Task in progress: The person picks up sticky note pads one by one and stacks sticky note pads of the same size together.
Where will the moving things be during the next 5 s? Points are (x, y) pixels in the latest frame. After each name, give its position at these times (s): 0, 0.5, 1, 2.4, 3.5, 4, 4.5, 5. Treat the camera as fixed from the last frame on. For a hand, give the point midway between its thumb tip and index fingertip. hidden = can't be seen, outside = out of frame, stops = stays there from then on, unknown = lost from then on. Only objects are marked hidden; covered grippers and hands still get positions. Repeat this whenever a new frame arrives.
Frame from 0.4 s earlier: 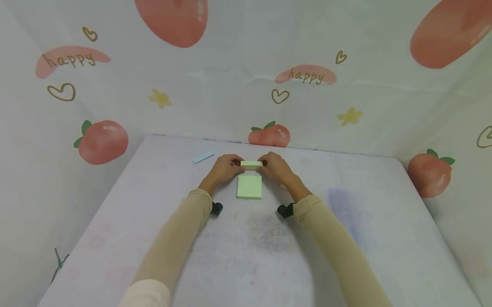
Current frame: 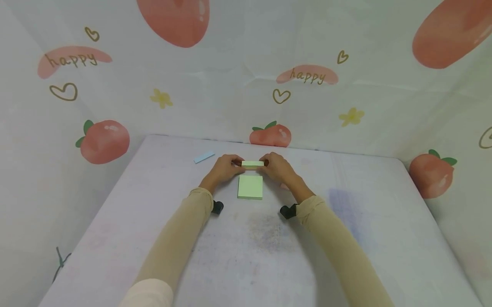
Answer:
narrow pink sticky note pad: (289, 187) (289, 187) (289, 187) (289, 187) (291, 189) (291, 187) (290, 181) (279, 169)
right hand: (257, 166) (263, 164) (278, 169) (294, 187) (295, 192) (295, 190) (292, 184) (280, 169)

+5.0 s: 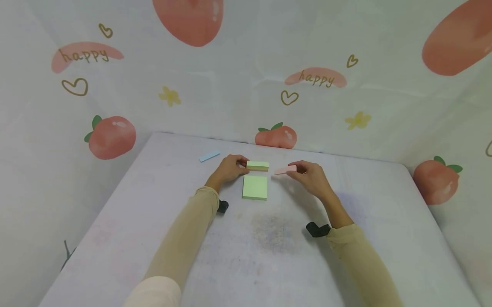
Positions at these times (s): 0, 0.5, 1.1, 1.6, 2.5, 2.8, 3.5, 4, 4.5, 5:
narrow pink sticky note pad: (286, 170) (270, 161) (260, 158) (258, 158) (260, 157) (262, 155) (261, 155) (260, 155) (259, 159) (258, 162)
left hand: (247, 167) (247, 167) (246, 166) (249, 159) (251, 161) (254, 159) (254, 157) (251, 157) (251, 159) (250, 163)
right hand: (286, 170) (272, 161) (262, 158) (259, 158) (260, 159) (262, 156) (262, 157) (264, 155) (262, 159) (263, 163)

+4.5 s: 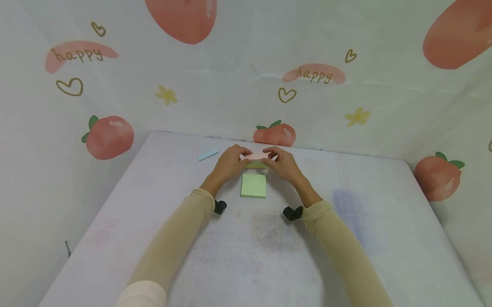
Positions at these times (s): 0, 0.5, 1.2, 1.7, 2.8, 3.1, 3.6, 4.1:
left hand: (249, 158) (248, 161) (247, 162) (247, 162) (241, 154) (229, 152) (209, 150) (201, 154)

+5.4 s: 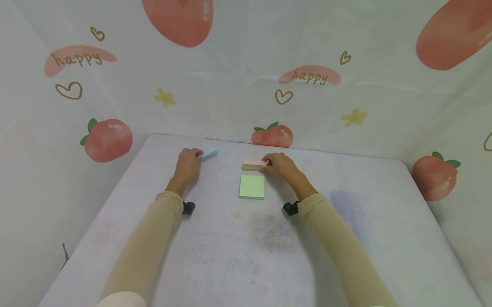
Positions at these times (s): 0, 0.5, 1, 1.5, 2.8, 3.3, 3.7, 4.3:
narrow blue sticky note pad: (208, 154) (220, 149) (233, 147) (241, 150) (253, 156) (252, 156) (251, 155) (252, 151)
left hand: (198, 154) (210, 150) (223, 149) (233, 151) (245, 155) (244, 158) (244, 156) (244, 151)

